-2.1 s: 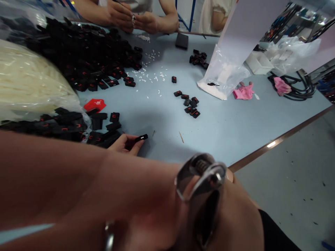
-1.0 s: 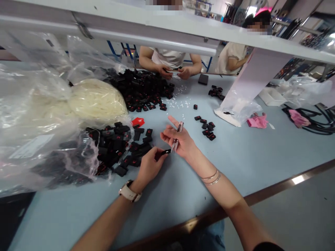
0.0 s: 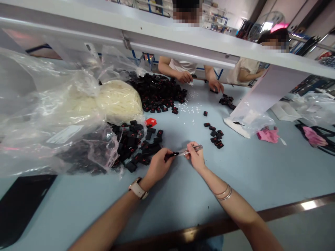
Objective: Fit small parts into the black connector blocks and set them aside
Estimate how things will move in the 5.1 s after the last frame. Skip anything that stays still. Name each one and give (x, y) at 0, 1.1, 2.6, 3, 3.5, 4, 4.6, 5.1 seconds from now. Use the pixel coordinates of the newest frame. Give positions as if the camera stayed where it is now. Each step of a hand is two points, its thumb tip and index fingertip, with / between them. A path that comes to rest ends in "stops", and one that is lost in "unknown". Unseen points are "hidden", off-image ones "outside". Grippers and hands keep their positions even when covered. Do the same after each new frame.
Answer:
black connector block: (173, 155) (172, 155) (172, 155) (173, 155) (175, 157) (168, 153) (159, 149) (160, 147)
left hand: (173, 157)/(173, 157) (173, 157)/(173, 157) (173, 157)/(173, 157) (173, 157)/(173, 156) (174, 160)/(178, 155) (164, 151)/(157, 142) (158, 150)/(159, 138) (162, 149)/(164, 142)
right hand: (188, 144)/(188, 149) (183, 151)/(182, 154) (183, 150)/(182, 155) (185, 149)/(184, 154) (193, 141)/(193, 148) (191, 141)/(192, 147) stops

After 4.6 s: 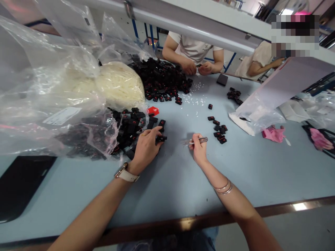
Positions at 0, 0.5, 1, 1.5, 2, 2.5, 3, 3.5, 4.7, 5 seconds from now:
metal thread snips: (195, 142) (195, 141) (193, 142) (195, 145) (205, 122) (205, 113) (201, 129) (184, 140) (167, 119) (171, 117)
black connector block: (211, 119) (211, 119) (211, 119) (211, 119) hidden hidden hidden (173, 147) stops
left hand: (160, 140)/(162, 128) (164, 140)/(166, 133) (164, 141)/(164, 131) (178, 154)/(180, 142) (178, 153)/(177, 142) (178, 153)/(177, 142) (177, 151)/(180, 142) (175, 148)/(177, 144) (174, 149)/(178, 146) (174, 149)/(178, 146)
right hand: (194, 134)/(194, 140) (193, 133)/(193, 140) (191, 134)/(190, 141) (199, 134)/(192, 145) (204, 122)/(201, 118) (209, 115)/(205, 113) (203, 130)/(195, 126) (177, 142)/(177, 134) (170, 121)/(160, 116) (167, 118)/(164, 119)

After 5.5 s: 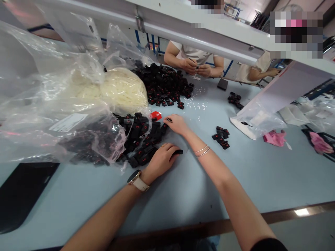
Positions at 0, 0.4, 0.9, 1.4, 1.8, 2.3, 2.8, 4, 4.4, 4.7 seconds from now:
metal thread snips: (169, 121) (166, 120) (196, 117) (192, 117) (205, 117) (200, 120) (200, 120) (200, 120) (200, 125) (196, 143)
right hand: (162, 121)/(163, 122) (163, 123)/(162, 122) (193, 117)/(191, 118) (192, 120)/(189, 121) (204, 118)/(204, 120) (200, 120)/(201, 121) (199, 121)/(198, 121) (202, 121)/(202, 122) (194, 126)/(193, 129) (187, 144)/(188, 147)

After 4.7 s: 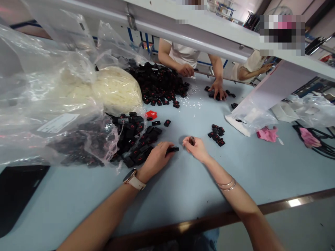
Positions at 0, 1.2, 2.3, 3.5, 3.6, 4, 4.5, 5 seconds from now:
metal thread snips: (192, 141) (181, 147) stops
black connector block: (173, 149) (171, 150) (171, 150) (171, 151) (171, 151) (170, 151) (168, 151) (167, 152)
right hand: (183, 142)/(184, 145) (176, 148)/(175, 151) (176, 147)/(176, 149) (175, 150)/(175, 148) (175, 150)/(175, 147) (177, 152)/(175, 149) stops

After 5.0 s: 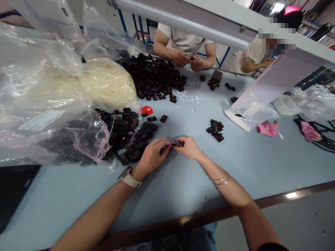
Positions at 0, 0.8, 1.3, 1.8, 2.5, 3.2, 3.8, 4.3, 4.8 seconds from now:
metal thread snips: (179, 143) (179, 143) (192, 139) (187, 148) (185, 149) (183, 150) (185, 149) stops
black connector block: (164, 149) (171, 145) stops
right hand: (173, 148)/(172, 147) (174, 148)/(172, 146) (192, 127)/(183, 134) (183, 142)/(176, 148) (181, 143)/(175, 149) (179, 143)/(174, 150) (183, 142)/(176, 149) (183, 143)/(176, 149) (182, 141)/(176, 148)

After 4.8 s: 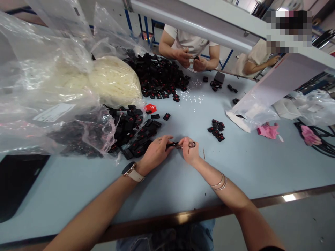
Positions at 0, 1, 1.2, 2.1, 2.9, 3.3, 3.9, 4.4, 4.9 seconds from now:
metal thread snips: (187, 145) (194, 139) (195, 138) (194, 137) (194, 134) (212, 125) (181, 144) (199, 128) (198, 111)
black connector block: (215, 122) (215, 122) (215, 122) (215, 122) (215, 122) (216, 122) (179, 147) (177, 145) (176, 144)
left hand: (172, 146)/(173, 139) (173, 147)/(176, 141) (175, 151)/(179, 144) (166, 138)/(164, 139) (166, 143)/(175, 141) (171, 148)/(177, 145) (174, 148)/(177, 145) stops
right hand: (184, 138)/(178, 146) (197, 131)/(188, 138) (199, 128)/(190, 136) (195, 128)/(188, 137) (192, 131)/(187, 130) (210, 128)/(211, 127) (181, 147)/(176, 146) (193, 126)/(192, 129) (195, 110)/(197, 114)

